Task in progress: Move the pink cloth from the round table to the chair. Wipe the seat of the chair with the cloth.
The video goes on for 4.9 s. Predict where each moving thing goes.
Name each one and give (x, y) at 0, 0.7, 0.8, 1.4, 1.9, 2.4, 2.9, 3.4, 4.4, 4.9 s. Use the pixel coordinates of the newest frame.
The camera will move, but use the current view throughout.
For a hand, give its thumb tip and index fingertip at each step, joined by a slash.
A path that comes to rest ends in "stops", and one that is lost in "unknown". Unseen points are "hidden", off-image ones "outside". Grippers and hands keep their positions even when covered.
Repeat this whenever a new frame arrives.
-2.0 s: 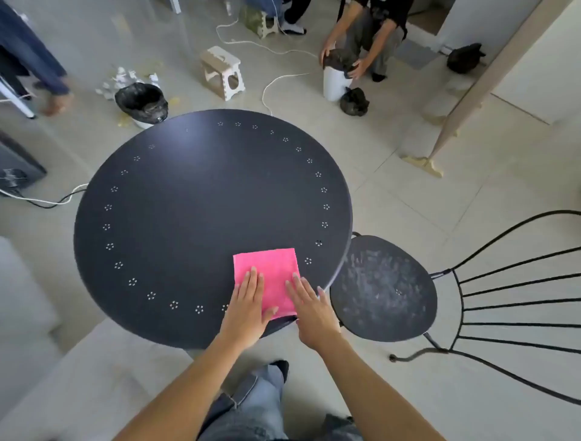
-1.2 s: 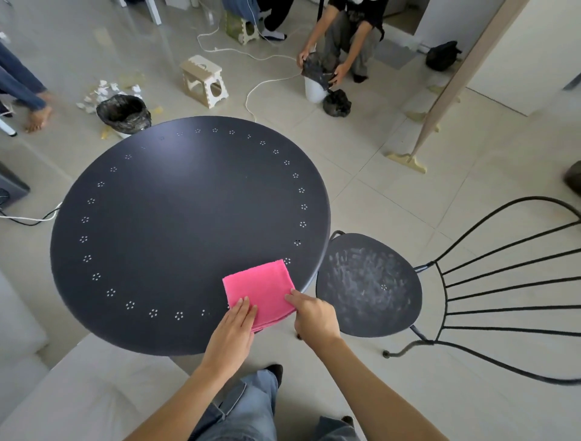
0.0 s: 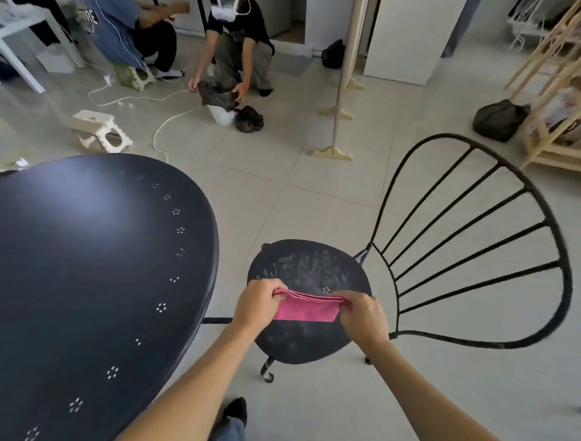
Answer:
pink cloth: (307, 306) (305, 278) (306, 289) (300, 300) (305, 299) (325, 300) (294, 264) (340, 289) (271, 294) (281, 334)
left hand: (284, 293)/(289, 286) (289, 283)/(292, 276) (286, 299)/(292, 293) (254, 285)/(249, 280) (249, 291)/(250, 290) (248, 291)/(250, 291) (248, 290)/(253, 292) (247, 292)/(251, 291) (249, 287)/(262, 293) (245, 291)/(254, 296)
right hand: (348, 307)/(328, 295) (337, 292)/(326, 280) (337, 308)/(325, 297) (305, 294)/(309, 277) (284, 298)/(291, 275) (304, 301)/(310, 277) (273, 263)/(282, 243) (325, 284)/(327, 266) (253, 297)/(248, 280) (262, 340)/(260, 315)

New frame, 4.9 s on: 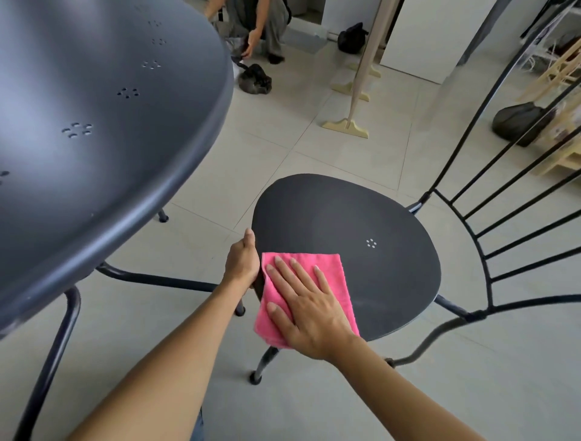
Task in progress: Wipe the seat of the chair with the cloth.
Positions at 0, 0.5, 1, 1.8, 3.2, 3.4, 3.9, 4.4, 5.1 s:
pink cloth: (305, 296) (312, 254) (311, 309) (384, 312) (401, 309) (412, 267) (365, 206) (362, 282) (402, 297)
left hand: (247, 227)/(257, 243) (249, 227)/(261, 254) (250, 227)/(259, 254) (251, 235)/(254, 251) (250, 256)/(259, 276) (251, 257)/(265, 281) (252, 255)/(255, 262) (247, 256)/(264, 277) (264, 256)/(246, 256)
right hand: (273, 302)/(271, 263) (278, 246)/(292, 219) (275, 324)/(273, 281) (364, 316)/(352, 285) (385, 324)/(378, 292) (406, 261)/(410, 239) (345, 192)/(359, 179) (333, 276)/(337, 246) (400, 279)/(397, 264)

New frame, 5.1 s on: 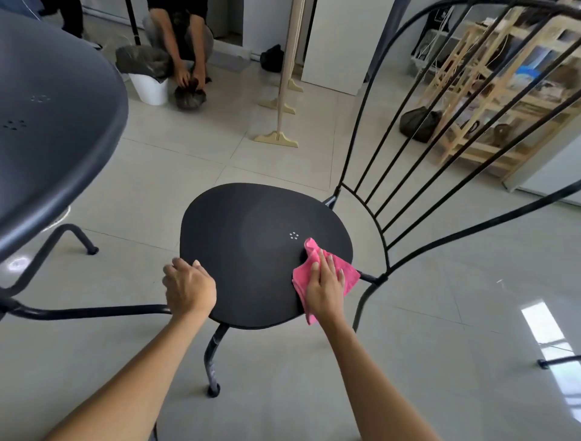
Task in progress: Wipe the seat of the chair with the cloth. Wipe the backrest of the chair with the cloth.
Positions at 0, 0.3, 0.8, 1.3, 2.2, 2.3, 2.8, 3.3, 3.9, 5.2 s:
pink cloth: (321, 277) (353, 281) (410, 322) (391, 268) (437, 277) (435, 276) outside (464, 262) (469, 262) outside
left hand: (193, 263)/(177, 267) (249, 256)/(240, 236) (342, 254)/(337, 233) (346, 256)/(341, 235) (389, 279)/(381, 251) (390, 278)/(383, 250) (381, 280)/(371, 262) (384, 277)/(372, 258) (386, 278)/(376, 254) (379, 277)/(369, 263)
right hand: (316, 261)/(316, 251) (371, 268)/(354, 264) (435, 304)/(416, 294) (401, 261)/(393, 256) (450, 267)/(436, 265) (447, 264)/(438, 262) outside (477, 247)/(469, 246) (484, 246)/(474, 247) outside

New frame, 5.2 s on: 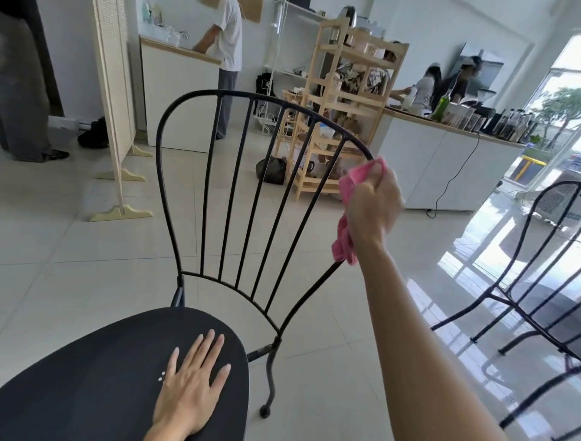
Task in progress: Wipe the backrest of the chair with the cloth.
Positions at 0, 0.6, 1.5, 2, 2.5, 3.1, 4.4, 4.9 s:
pink cloth: (354, 202) (276, 337) (301, 262) (290, 156) (292, 168) (258, 290) (286, 192) (258, 288)
left hand: (222, 363)/(215, 346) (225, 366)/(217, 330) (206, 336)/(197, 326) (205, 332)/(198, 323) (204, 332)/(197, 320) (207, 333)/(199, 323) stops
right hand: (378, 165)/(361, 169) (285, 311)/(278, 318) (317, 244)/(307, 245) (277, 146)/(275, 132) (283, 186)/(254, 152) (253, 305)/(232, 276) (271, 206)/(261, 171) (244, 298)/(232, 273)

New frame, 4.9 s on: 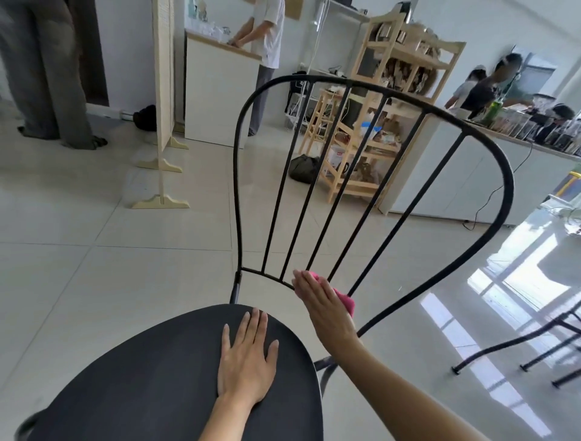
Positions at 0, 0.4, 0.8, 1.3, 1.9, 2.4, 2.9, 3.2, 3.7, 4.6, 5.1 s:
pink cloth: (325, 293) (311, 263) (295, 229) (279, 264) (301, 179) (318, 119) (282, 264) (280, 277) (266, 103) (261, 229) (262, 262)
left hand: (273, 338)/(261, 327) (256, 323)/(246, 292) (250, 327)/(243, 291) (251, 325)/(241, 308) (252, 329)/(242, 319) (252, 327)/(241, 319) (251, 327)/(239, 314) (248, 324)/(232, 312) (241, 331)/(228, 322) (243, 341)/(228, 321) (243, 334)/(226, 309)

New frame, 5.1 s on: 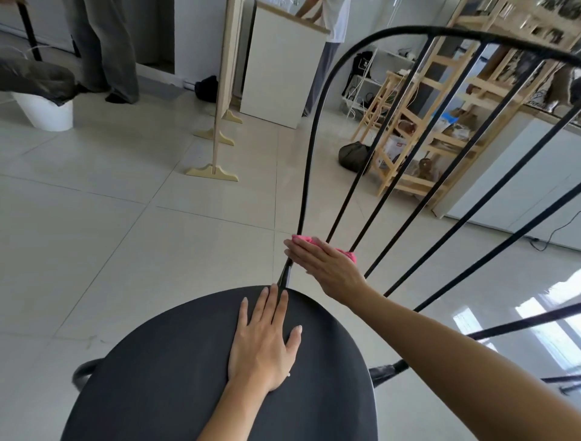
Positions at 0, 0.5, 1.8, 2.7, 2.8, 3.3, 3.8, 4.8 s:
pink cloth: (322, 248) (346, 277) (374, 297) (376, 363) (376, 371) (377, 415) (379, 402) (383, 375)
left hand: (297, 323)/(280, 292) (300, 323)/(282, 285) (299, 321)/(284, 283) (299, 321)/(284, 285) (299, 321)/(284, 285) (292, 319)/(282, 283) (261, 285)/(256, 259) outside/(266, 383)
right hand: (318, 264)/(291, 244) (347, 291)/(327, 269) (354, 310)/(340, 283) (375, 394)/(363, 356) (377, 376)/(370, 376) (382, 384)/(366, 381) (335, 370)/(326, 374) (387, 357)/(382, 357)

